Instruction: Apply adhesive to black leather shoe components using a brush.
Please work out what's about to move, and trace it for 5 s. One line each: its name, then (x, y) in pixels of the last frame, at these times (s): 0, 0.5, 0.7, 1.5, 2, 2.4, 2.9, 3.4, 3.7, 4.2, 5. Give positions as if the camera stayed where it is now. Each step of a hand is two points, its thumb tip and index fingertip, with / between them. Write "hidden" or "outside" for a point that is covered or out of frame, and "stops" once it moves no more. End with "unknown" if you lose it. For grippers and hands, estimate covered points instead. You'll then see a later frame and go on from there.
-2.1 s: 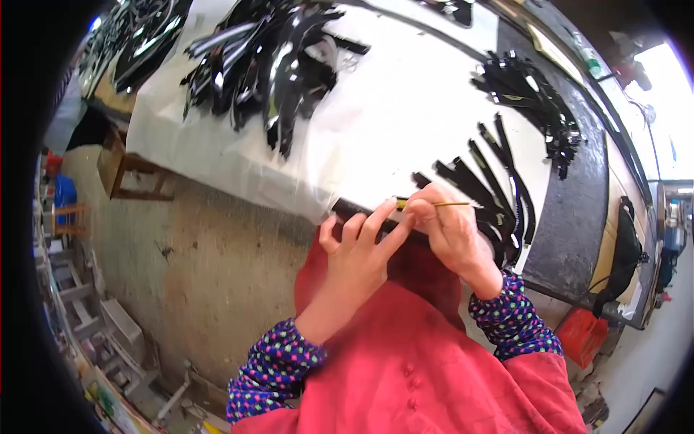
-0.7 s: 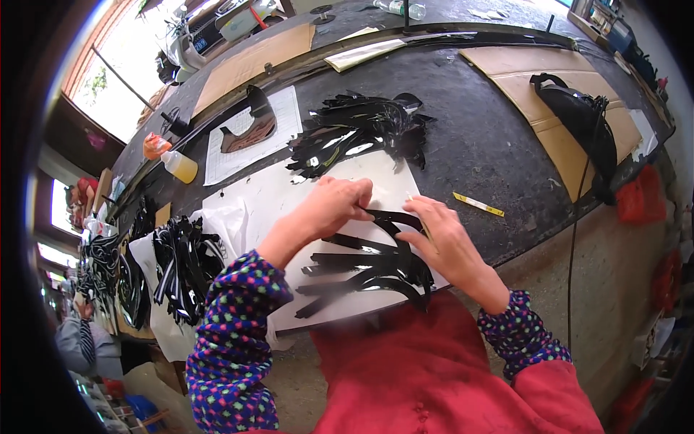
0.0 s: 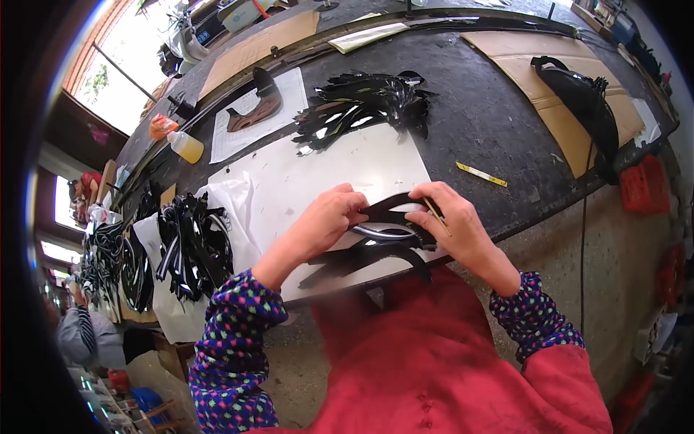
thin gold brush pen: (437, 216) (450, 231) (451, 228) (442, 244) (409, 237) (339, 233) (267, 228) (217, 224) (228, 213) (284, 203) (394, 188)
bunch of black leather strips: (374, 252) (371, 250) (376, 246) (399, 241) (381, 235) (389, 96) hidden hidden hidden hidden hidden
few curved black leather strips: (390, 205) (392, 185) (294, 146) hidden hidden hidden hidden hidden hidden hidden hidden
bunch of black leather strips: hidden hidden hidden hidden hidden hidden hidden (194, 218) (209, 210) (342, 209) (355, 228)
left hand: (362, 217)/(362, 209) (349, 191)/(354, 184) (301, 149)/(301, 144) (382, 257)/(376, 226) (365, 246)/(364, 225) (387, 101)/(392, 70) (201, 229)/(188, 226) (189, 233)/(181, 226) (222, 252)/(193, 223) (206, 250)/(205, 224) (358, 254)/(357, 229)
right hand: (413, 222)/(414, 200) (423, 235)/(431, 207) (428, 230)/(435, 207) (419, 245)/(427, 223) (391, 252)/(392, 217) (409, 94)/(409, 72) (249, 198)/(249, 198) (195, 240)/(199, 220) (198, 223)/(199, 222) (370, 193)/(369, 189) (385, 210)/(381, 192)

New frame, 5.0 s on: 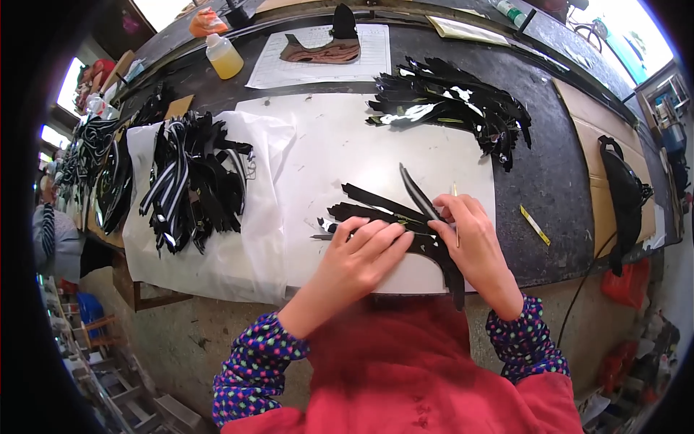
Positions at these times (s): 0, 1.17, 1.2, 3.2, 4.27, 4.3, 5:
thin gold brush pen: (455, 203) (473, 201) (472, 195) (558, 231) (432, 191) (431, 191) (431, 197)
yellow and white template strip: (535, 225) (535, 225) (535, 225) (533, 232) (395, 197) stops
bunch of black leather strips: (401, 228) (417, 244) (430, 245) (420, 243) (397, 237) stops
curved black leather strip: hidden hidden hidden (437, 200) (408, 188) (408, 188) (401, 185)
left hand: (393, 256)/(406, 232) (394, 270)/(409, 256) (408, 261)/(419, 247) (383, 231)/(390, 204) (366, 234)/(375, 200) stops
right hand: (437, 221)/(441, 201) (453, 201)/(460, 192) (451, 198)/(459, 191) (542, 250)/(545, 237) (427, 217)/(413, 196) stops

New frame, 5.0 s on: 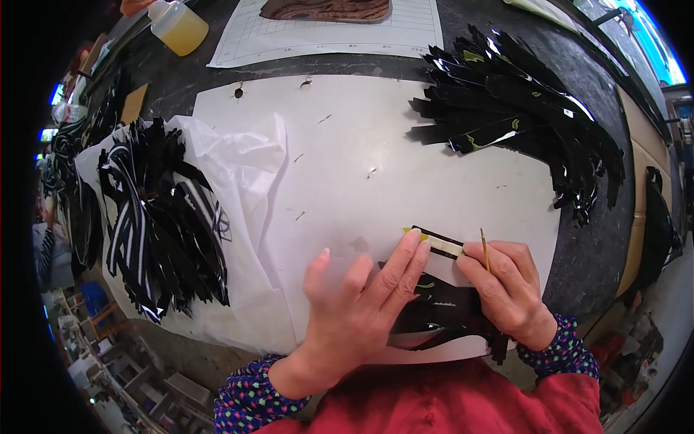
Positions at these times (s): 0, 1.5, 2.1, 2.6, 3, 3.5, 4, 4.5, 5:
thin gold brush pen: (485, 250) (486, 254) (497, 269) (483, 228) (480, 231) (479, 253) (464, 252) (453, 217) (451, 261)
yellow and white template strip: (439, 244) (444, 246) (439, 244) (426, 243) (427, 241) (438, 252) (410, 258) (404, 256) (405, 273)
bunch of black leather strips: (439, 310) (439, 310) (439, 310) (439, 310) (439, 310) (439, 310) (439, 310) (424, 311) (412, 326)
curved black leather strip: (460, 243) (460, 243) (460, 243) (460, 243) (460, 243) (460, 243) (437, 238) (432, 233) (476, 260)
curved black leather strip: (452, 264) (452, 264) (452, 264) (452, 264) (452, 264) (452, 264) (435, 252) (435, 261) (431, 260)
left hand: (395, 286)/(414, 249) (393, 286)/(422, 247) (386, 275)/(423, 240) (397, 273)/(426, 240) (398, 272)/(427, 241) (398, 267)/(423, 230) (390, 296)/(404, 267) (384, 306)/(398, 275) (384, 303)/(402, 276)
right hand: (474, 276)/(465, 255) (476, 275)/(473, 259) (473, 264)/(454, 237) (441, 220)/(439, 229) (438, 223)/(438, 233) (458, 245)/(461, 238) (454, 254)/(451, 236) (444, 247)/(442, 234) (446, 286)/(440, 277)

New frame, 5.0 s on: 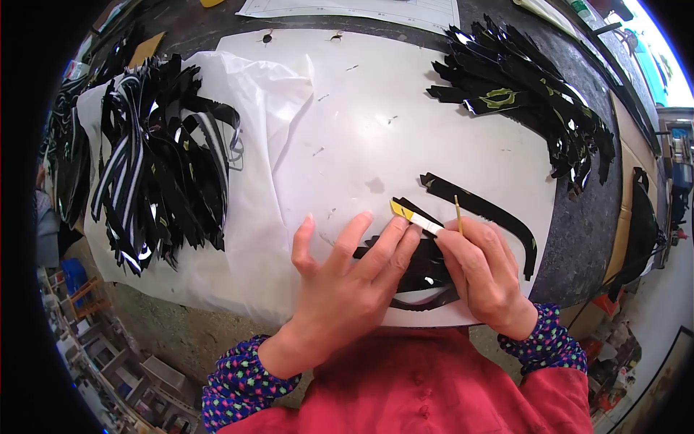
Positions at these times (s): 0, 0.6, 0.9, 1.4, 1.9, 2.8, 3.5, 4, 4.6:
thin gold brush pen: (459, 216) (459, 223) (457, 222) (453, 226) (448, 228) (446, 226) (489, 250) (467, 215) (473, 223)
left hand: (386, 263)/(408, 232) (389, 263)/(404, 236) (390, 265)/(406, 227) (390, 265)/(406, 222) (383, 264)/(404, 223) (382, 263)/(404, 222) (387, 255)/(407, 216) stops
right hand: (451, 244)/(450, 228) (449, 245)/(446, 228) (448, 247)/(445, 228) (448, 251)/(443, 232) (446, 255)/(442, 233) (446, 255)/(440, 232) (464, 236)/(460, 213) (430, 204)/(419, 208) (444, 212)/(445, 205)

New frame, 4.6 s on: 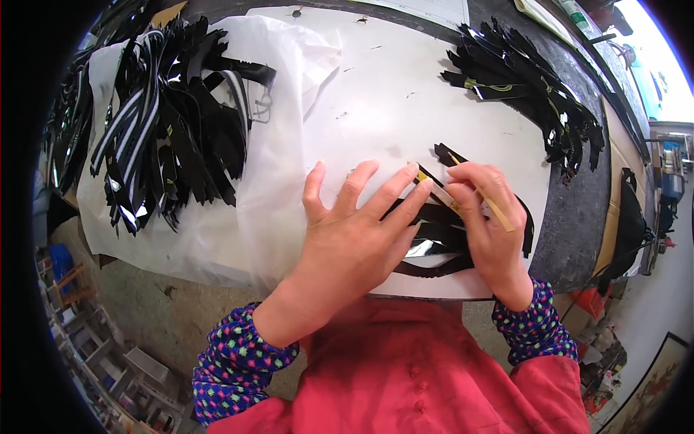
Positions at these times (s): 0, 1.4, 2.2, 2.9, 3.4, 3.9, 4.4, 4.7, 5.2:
thin gold brush pen: (481, 193) (467, 224) (466, 222) (462, 215) (458, 210) (458, 217) (461, 182) (450, 190) (458, 207)
yellow and white template strip: (440, 192) (416, 205) (419, 205) (414, 205) (414, 205) (415, 204) (403, 193) (405, 193) (411, 196)
curved black leather strip: (439, 216) (440, 205) stops
left hand: (403, 225)/(422, 186) (373, 255)/(400, 219) unknown
right hand: (454, 181)/(455, 175) (454, 223)/(447, 210) (456, 223)/(447, 206) unknown

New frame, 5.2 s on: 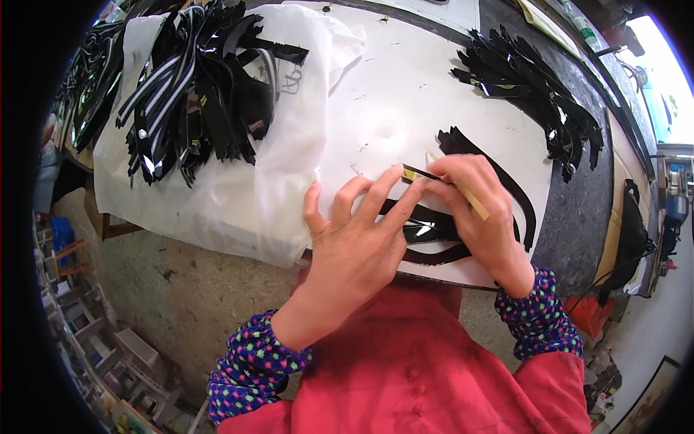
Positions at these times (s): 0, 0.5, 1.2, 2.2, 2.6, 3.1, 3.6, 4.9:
thin gold brush pen: (462, 189) (456, 199) (476, 175) (462, 217) (470, 233) (500, 227) hidden (460, 204)
yellow and white template strip: (419, 177) (420, 185) (441, 144) (428, 190) (428, 212) (452, 197) hidden (422, 180)
bunch of black leather strips: (429, 230) (423, 230) (440, 234) (424, 222) (433, 236) (441, 236) (457, 234) (431, 237)
curved black leather strip: (432, 178) (430, 174) (454, 163) (468, 169) stops
gray-striped black strip: hidden hidden hidden (414, 193) (416, 202) (454, 190) (631, 248) hidden
left hand: (382, 225)/(414, 186) (385, 256)/(394, 222) (398, 214)/(412, 190) (393, 221)/(399, 199) (399, 243)/(410, 222) (395, 232)/(430, 208) (390, 229)/(434, 213) (397, 223)/(407, 186)
right hand: (440, 177)/(438, 163) (445, 192)/(442, 175) (468, 165)/(464, 147) (443, 209)/(447, 188) (452, 223)/(453, 207) (464, 210)/(474, 201) (663, 234)/(665, 228) (443, 197)/(441, 178)

